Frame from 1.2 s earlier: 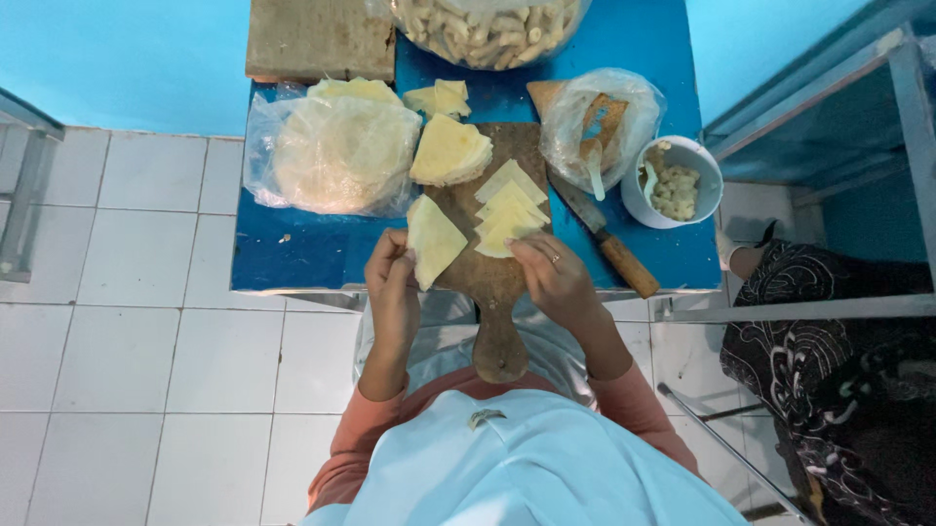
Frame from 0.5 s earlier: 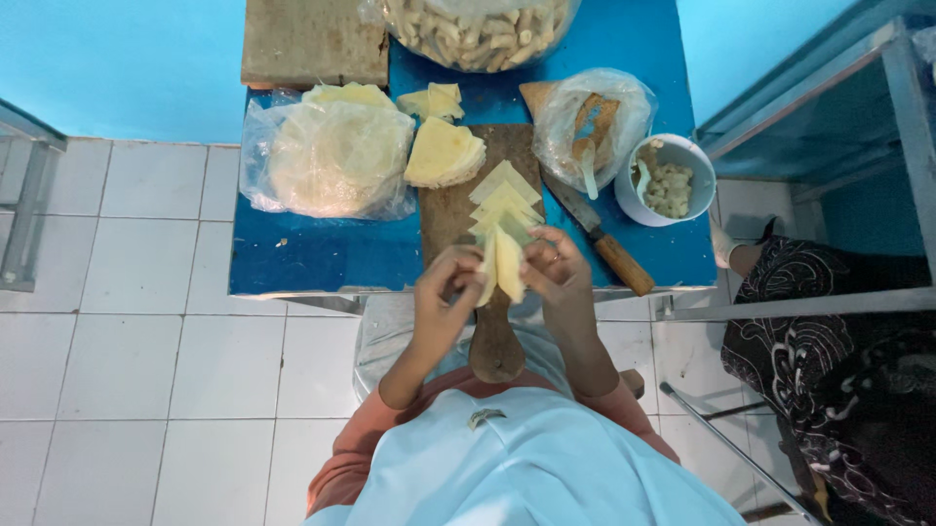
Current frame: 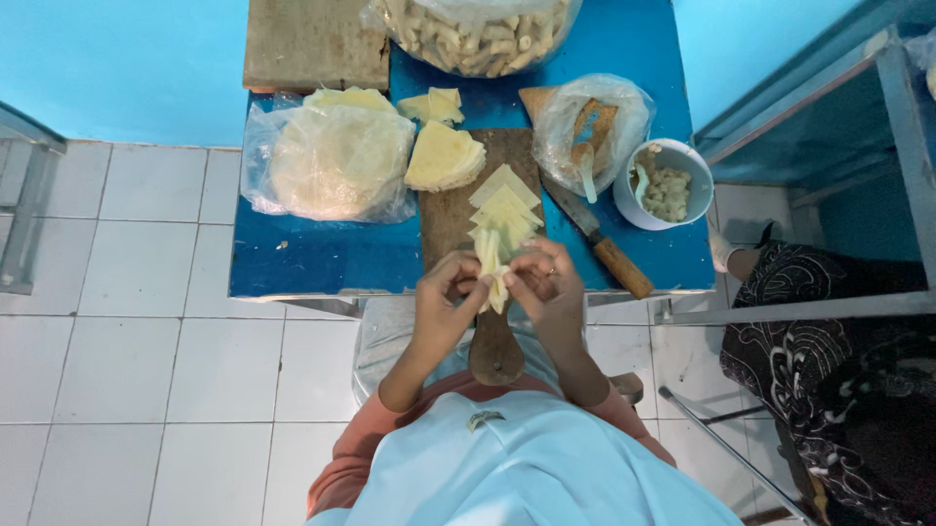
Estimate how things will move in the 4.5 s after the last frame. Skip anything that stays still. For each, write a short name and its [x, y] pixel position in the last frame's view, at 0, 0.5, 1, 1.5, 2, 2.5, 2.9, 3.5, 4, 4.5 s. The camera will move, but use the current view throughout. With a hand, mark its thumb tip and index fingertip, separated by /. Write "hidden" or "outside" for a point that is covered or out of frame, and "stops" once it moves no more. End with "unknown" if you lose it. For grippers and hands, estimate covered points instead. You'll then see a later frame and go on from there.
small stack of triangular pastry wrappers: [491, 270] [450, 237] [439, 234] stops
thin triangular pastry wrapper: hidden [519, 263] [510, 264] [510, 278] [503, 281] [526, 264] [532, 263] [505, 275] [509, 254] [510, 249]
thin triangular pastry wrapper: hidden hidden hidden hidden hidden [440, 262] [460, 293] [477, 283] [488, 271] [498, 288]
left hand: [487, 280]/[485, 276] [437, 238]/[428, 232] [508, 290]/[500, 279] [511, 297]/[499, 286] [490, 293]/[486, 289] [405, 257]/[415, 249] [442, 264]/[503, 276] [505, 278]/[510, 280] [497, 277]/[488, 238] [514, 307]/[503, 238]
right hand: [508, 280]/[529, 243] [540, 268]/[555, 239] [524, 294]/[541, 267] [522, 290]/[549, 255] [517, 293]/[542, 255] [573, 265]/[583, 240] [555, 264]/[558, 258] [525, 273]/[526, 230] [526, 254]/[529, 225] [512, 295]/[519, 252]

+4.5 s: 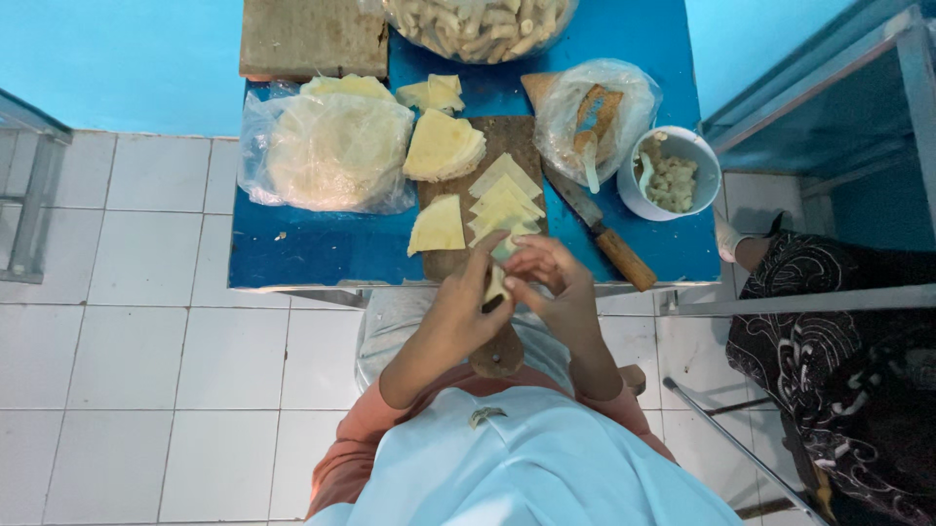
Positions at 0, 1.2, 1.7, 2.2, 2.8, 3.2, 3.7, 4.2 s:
thin triangular pastry wrapper: [496, 281] [449, 268] [493, 271] [503, 259] [518, 262] stops
white plastic spoon: [645, 171] [645, 171] [645, 171] [645, 171] [645, 171] [645, 171] [666, 171] [495, 217]
left hand: [513, 300]/[502, 229] [448, 262]/[439, 244] [481, 270]/[474, 249] [489, 266]/[484, 240] [508, 281]/[507, 258] [506, 277]/[506, 260] [535, 283]/[548, 272] [486, 268]/[504, 272]
right hand: [511, 287]/[519, 244] [500, 271]/[495, 242] [504, 287]/[519, 237] [517, 259]/[534, 222] [716, 203]/[715, 175] [637, 206]/[672, 154] [698, 205]/[739, 198] [528, 290]/[530, 286]

